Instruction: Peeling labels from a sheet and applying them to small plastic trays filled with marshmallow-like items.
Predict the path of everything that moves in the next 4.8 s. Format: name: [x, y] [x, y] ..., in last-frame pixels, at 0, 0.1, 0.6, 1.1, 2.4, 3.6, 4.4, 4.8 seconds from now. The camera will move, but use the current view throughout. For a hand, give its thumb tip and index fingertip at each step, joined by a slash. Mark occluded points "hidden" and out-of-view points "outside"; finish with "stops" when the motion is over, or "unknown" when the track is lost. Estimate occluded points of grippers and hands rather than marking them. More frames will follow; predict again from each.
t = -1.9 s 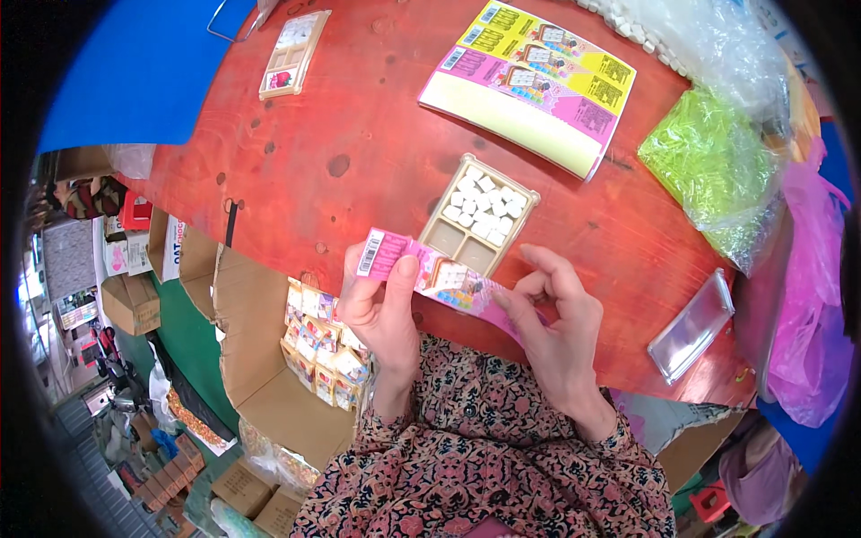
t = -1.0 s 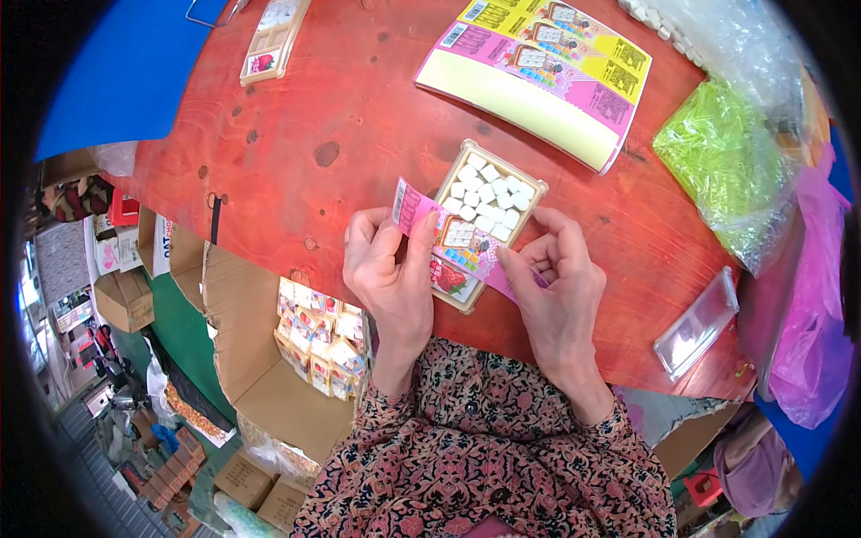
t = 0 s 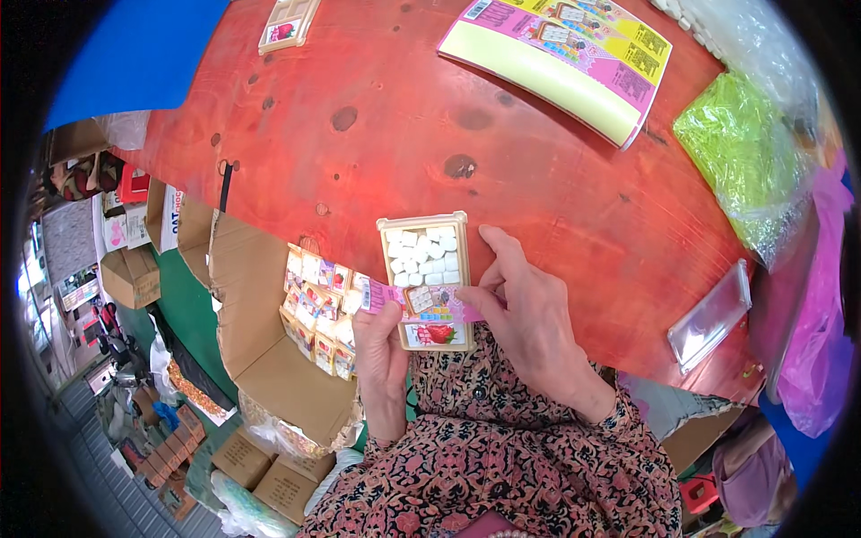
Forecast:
beige tray of white candies: [428, 281] [424, 283] [416, 286] [422, 402] [488, 386] [479, 379] [477, 346] [418, 315]
pink label strip: [425, 303] [427, 307] [430, 324] [440, 367] [468, 367] [463, 363] [440, 351] [431, 345]
left hand: [388, 304]/[389, 276] [389, 309]/[385, 276] [387, 324]/[364, 266] [372, 382]/[392, 369] [459, 369]/[458, 337] [465, 337]/[455, 326] [469, 375]/[472, 341] [429, 352]/[425, 332]
right hand: [469, 291]/[486, 233] [466, 295]/[488, 231] [468, 325]/[492, 306] [468, 384]/[462, 368] [496, 382]/[493, 364] [490, 376]/[485, 367] [480, 358]/[492, 319] [495, 345]/[499, 288]

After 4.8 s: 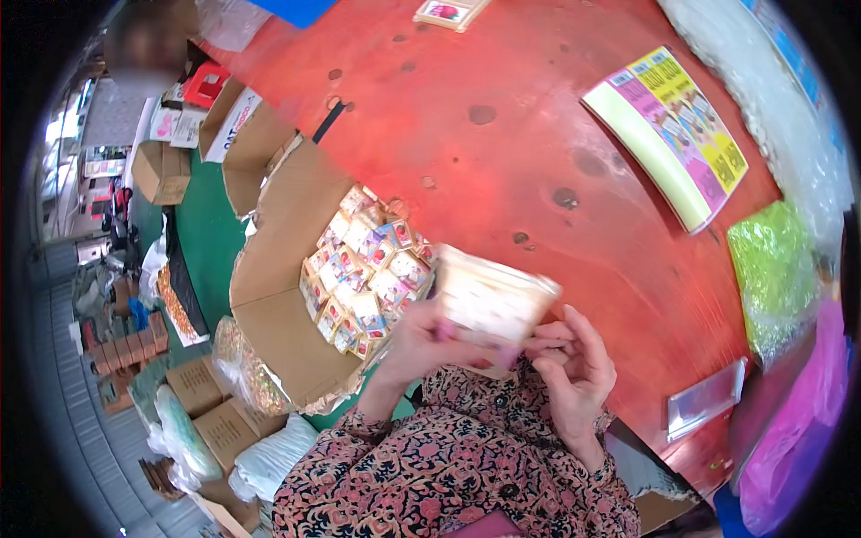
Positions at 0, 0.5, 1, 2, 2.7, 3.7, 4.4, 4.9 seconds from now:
beige tray of white candies: [490, 308] [298, 286] hidden hidden hidden hidden hidden hidden
pink label strip: [675, 139] [675, 139] [675, 139] [641, 239] [570, 293] [625, 298] [628, 300] [625, 291]
yellow label strip: [691, 130] [691, 130] [691, 130] [656, 208] [577, 253] [657, 304] [655, 297] [652, 293]
stack of label sheets: [670, 139] [670, 139] [670, 139] [651, 224] [573, 271] [659, 302] [659, 308] [652, 309]
left hand: [473, 347]/[475, 328] [294, 288]/[299, 280] [331, 244]/[339, 239] [574, 234]/[578, 172] [478, 304]/[480, 283] [592, 325]/[607, 310] [597, 329]/[606, 315] [588, 331]/[606, 313]
right hand: [537, 359]/[560, 310] [541, 340]/[544, 310] [532, 335]/[533, 311] [635, 322]/[664, 299] [551, 368]/[596, 305] [605, 328]/[614, 311] [616, 325]/[623, 312] [612, 316]/[623, 304]

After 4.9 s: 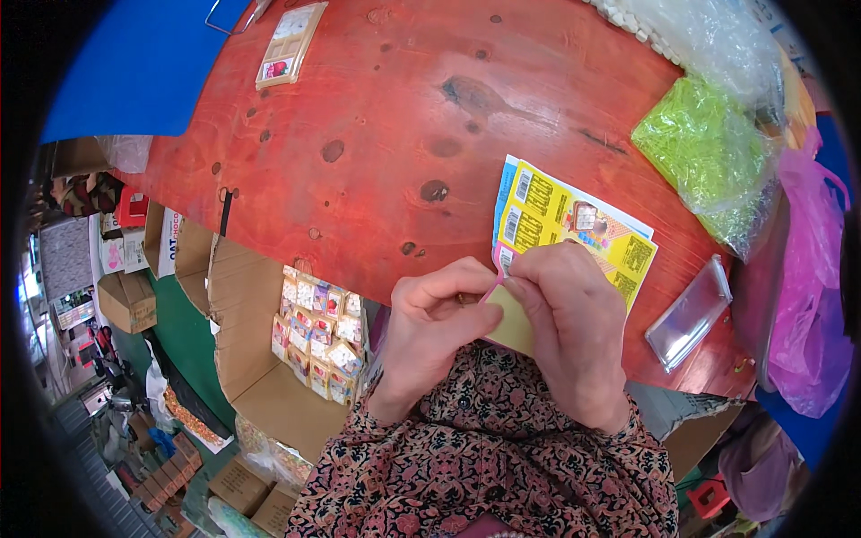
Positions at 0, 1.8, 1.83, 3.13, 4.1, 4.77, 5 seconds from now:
beige tray of white candies: [291, 44] [291, 44] [291, 44] [323, 89] [520, 244] stops
pink label strip: [507, 261] [538, 269] [555, 263] [670, 310] [611, 302] [508, 285] [506, 271]
yellow label strip: [562, 242] [557, 231] [552, 221] [490, 10] stops
stack of label sheets: [565, 260] [554, 255] [551, 247] [485, 45] stops
left hand: [499, 312]/[508, 287] [475, 288]/[481, 277] [468, 286]/[474, 275] [340, 112]/[307, 83] [572, 432]/[550, 288] [456, 270]/[454, 248] [464, 248]/[457, 236]
right hand: [516, 288]/[519, 272] [547, 259]/[549, 261] [559, 255]/[558, 258] [742, 287]/[735, 286] [604, 366]/[595, 334] [530, 314]/[552, 279] [532, 299]/[556, 275]

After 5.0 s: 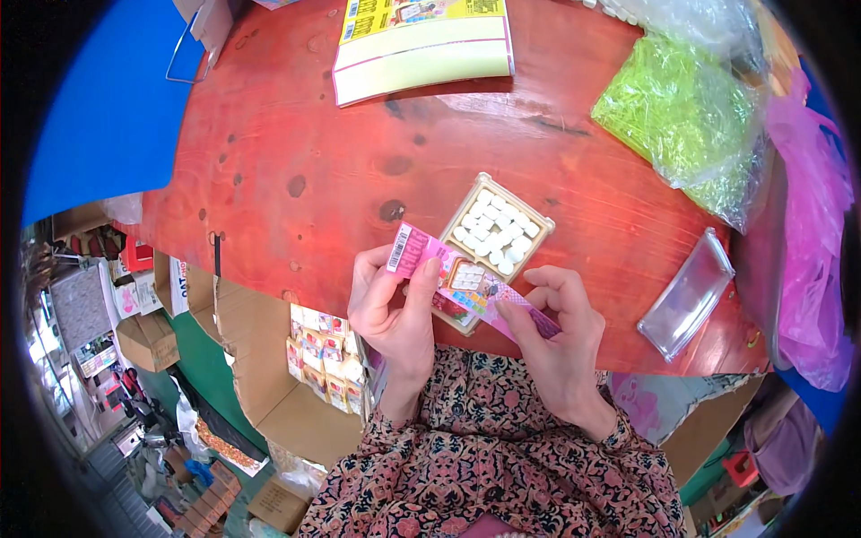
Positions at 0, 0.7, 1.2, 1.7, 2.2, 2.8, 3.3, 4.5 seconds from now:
beige tray of white candies: [484, 252] [484, 252] [437, 296] [405, 322] [395, 334] [423, 412] [449, 409] [450, 400]
pink label strip: [471, 282] [476, 273] [430, 319] [416, 342] [408, 361] [429, 386] [437, 390] [442, 389]
left hand: [432, 262]/[423, 251] [441, 250]/[433, 245] [401, 314]/[390, 311] [378, 347]/[383, 323] [374, 370]/[362, 326] [379, 399]/[394, 392] [410, 404]/[415, 385] [445, 383]/[428, 366]
right hand: [509, 304]/[531, 277] [509, 290]/[529, 276] [466, 320]/[489, 296] [443, 335]/[464, 296] [444, 367]/[454, 345] [445, 402]/[444, 387] [452, 414]/[443, 386] [470, 403]/[459, 391]

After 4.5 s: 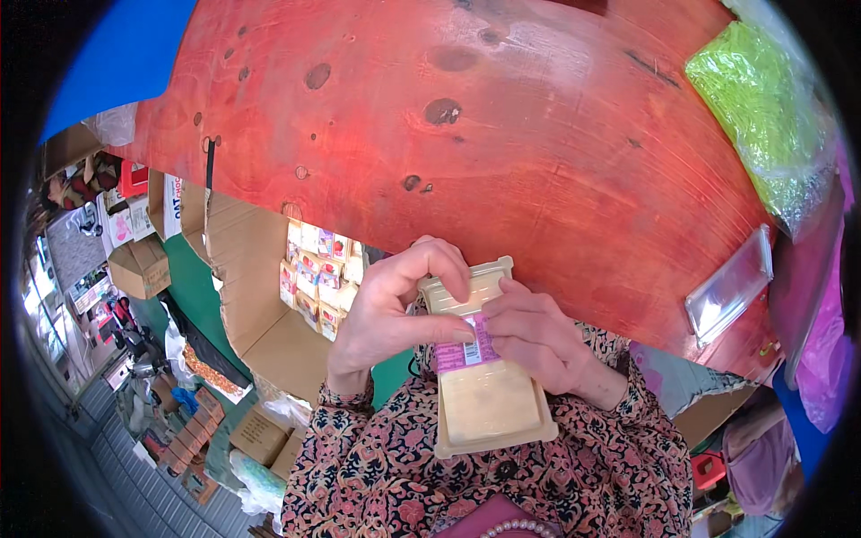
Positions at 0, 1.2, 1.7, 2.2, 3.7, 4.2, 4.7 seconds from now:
beige tray of white candies: [484, 360] [334, 282] [337, 333] hidden hidden hidden hidden
pink label strip: [467, 342] [360, 302] [337, 331] hidden hidden hidden hidden
yellow label strip: outside outside outside outside outside [505, 13] [464, 164]
stack of label sheets: outside outside outside outside outside [504, 51] [468, 186]
left hand: [473, 334]/[455, 312] [355, 311]/[346, 283] [340, 334]/[346, 331] [373, 312]/[371, 317] outside [429, 140]/[397, 104] [387, 257]/[382, 244]
right hand: [496, 361]/[487, 346] [468, 338]/[472, 271] [490, 294]/[472, 260] [492, 279]/[475, 252] [609, 109]/[649, 62] [597, 134]/[622, 91] [575, 252]/[584, 216]

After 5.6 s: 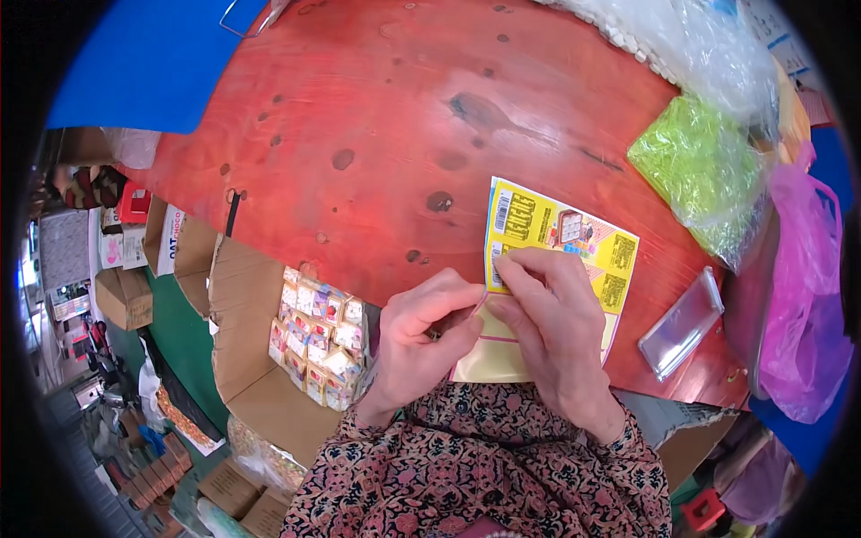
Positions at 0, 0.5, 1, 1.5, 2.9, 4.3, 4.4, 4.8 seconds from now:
yellow label strip: [558, 274] [572, 282] [572, 281] [566, 280] [731, 274] [732, 298] [732, 290] [718, 295]
stack of label sheets: [549, 282] [561, 292] [561, 292] [558, 293] [445, 244] [486, 139] stops
left hand: [474, 321]/[488, 291] [484, 325]/[494, 306] [483, 323]/[497, 301] [480, 318]/[497, 299] [359, 272]/[362, 255] [422, 214]/[401, 177] [403, 224]/[384, 190] [346, 244]/[341, 224]
right hand: [500, 306]/[503, 265] [515, 313]/[510, 288] [519, 310]/[513, 291] [520, 309]/[511, 290] [769, 322]/[777, 290] [762, 333]/[775, 293] [760, 333]/[778, 291] [773, 315]/[773, 283]

